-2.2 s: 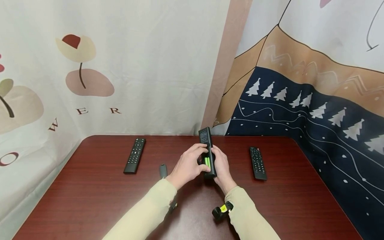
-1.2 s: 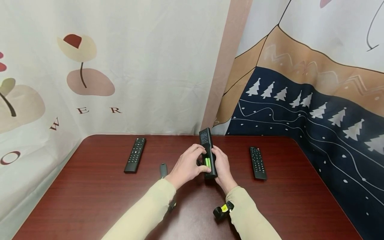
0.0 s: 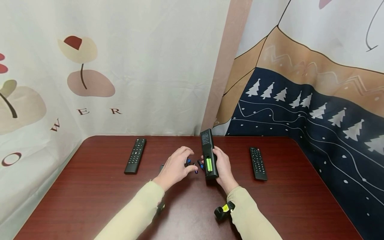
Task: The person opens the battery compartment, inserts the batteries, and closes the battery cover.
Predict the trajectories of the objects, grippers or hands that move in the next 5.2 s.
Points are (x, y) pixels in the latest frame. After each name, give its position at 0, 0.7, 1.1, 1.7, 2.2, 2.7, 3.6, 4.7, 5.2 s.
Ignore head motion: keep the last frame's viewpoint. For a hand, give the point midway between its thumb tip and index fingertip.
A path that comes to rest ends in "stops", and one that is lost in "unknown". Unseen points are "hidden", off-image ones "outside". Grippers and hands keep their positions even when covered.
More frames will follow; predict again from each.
left hand: (190, 162) (182, 162) (179, 163) (172, 163) (169, 166) (165, 168) (162, 172) (163, 171) (165, 169)

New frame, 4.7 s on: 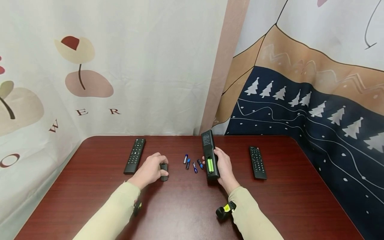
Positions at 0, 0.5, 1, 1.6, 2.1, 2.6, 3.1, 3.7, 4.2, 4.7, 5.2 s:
black battery cover: (164, 171) (166, 171) (171, 170) (180, 167) (187, 166) (192, 165) (196, 163) (199, 163) (204, 164) (206, 165) (207, 166)
left hand: (162, 171) (164, 169) (169, 166) (177, 163) (184, 162) (190, 160) (193, 158) (197, 157) (200, 158) (202, 159) (203, 160)

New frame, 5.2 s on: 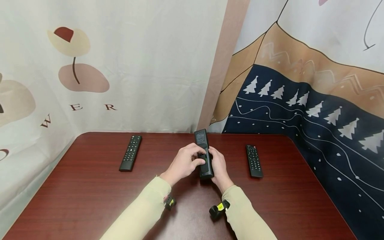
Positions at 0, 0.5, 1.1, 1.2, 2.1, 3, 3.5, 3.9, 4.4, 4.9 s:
black remote with white buttons: (204, 153) (204, 153) (204, 153) (204, 153) (206, 153) (206, 153) (209, 154) (213, 154) (218, 154) (223, 155)
black battery cover: (204, 165) (204, 165) (204, 165) (204, 165) (206, 165) (208, 165) (209, 166) (215, 166) hidden hidden
left hand: (200, 158) (200, 159) (199, 159) (199, 159) (200, 159) (200, 161) (193, 158) (186, 157) (176, 156) (167, 154)
right hand: (202, 148) (201, 148) (200, 148) (201, 148) (203, 146) (203, 146) (205, 146) (209, 146) (213, 146) (217, 149)

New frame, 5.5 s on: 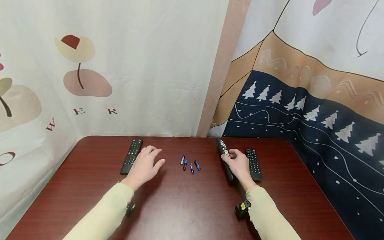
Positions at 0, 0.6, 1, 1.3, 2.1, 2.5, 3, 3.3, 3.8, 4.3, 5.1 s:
black remote with white buttons: (226, 161) (228, 161) (230, 160) (230, 160) (230, 160) (234, 166) stops
long black remote with dark buttons: (131, 156) (131, 156) (131, 156) (131, 156) (131, 156) (133, 150) (134, 150) (134, 149) (139, 147) (146, 147) (159, 146)
left hand: (157, 155) (143, 154) (138, 154) (134, 153) (130, 154) (128, 154) (127, 154) (127, 153) (133, 148) (141, 146) (152, 145)
right hand: (221, 154) (223, 157) (225, 158) (225, 159) (226, 160) (226, 159) (227, 156) (225, 156) (222, 155) (216, 155) (205, 158)

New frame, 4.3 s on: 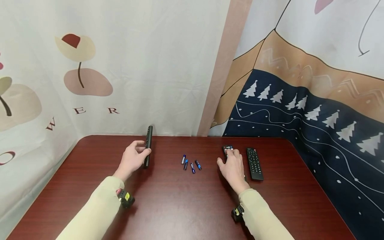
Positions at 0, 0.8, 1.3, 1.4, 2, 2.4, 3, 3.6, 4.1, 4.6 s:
long black remote with dark buttons: (148, 147) (160, 146) (166, 147) (167, 147) (171, 147) (173, 147) (174, 149) (172, 150) stops
left hand: (141, 146) (152, 145) (158, 146) (159, 146) (164, 146) (167, 146) stops
right hand: (217, 155) (205, 157) (195, 159) (193, 159) (182, 163) (178, 164) (177, 165) (177, 167) stops

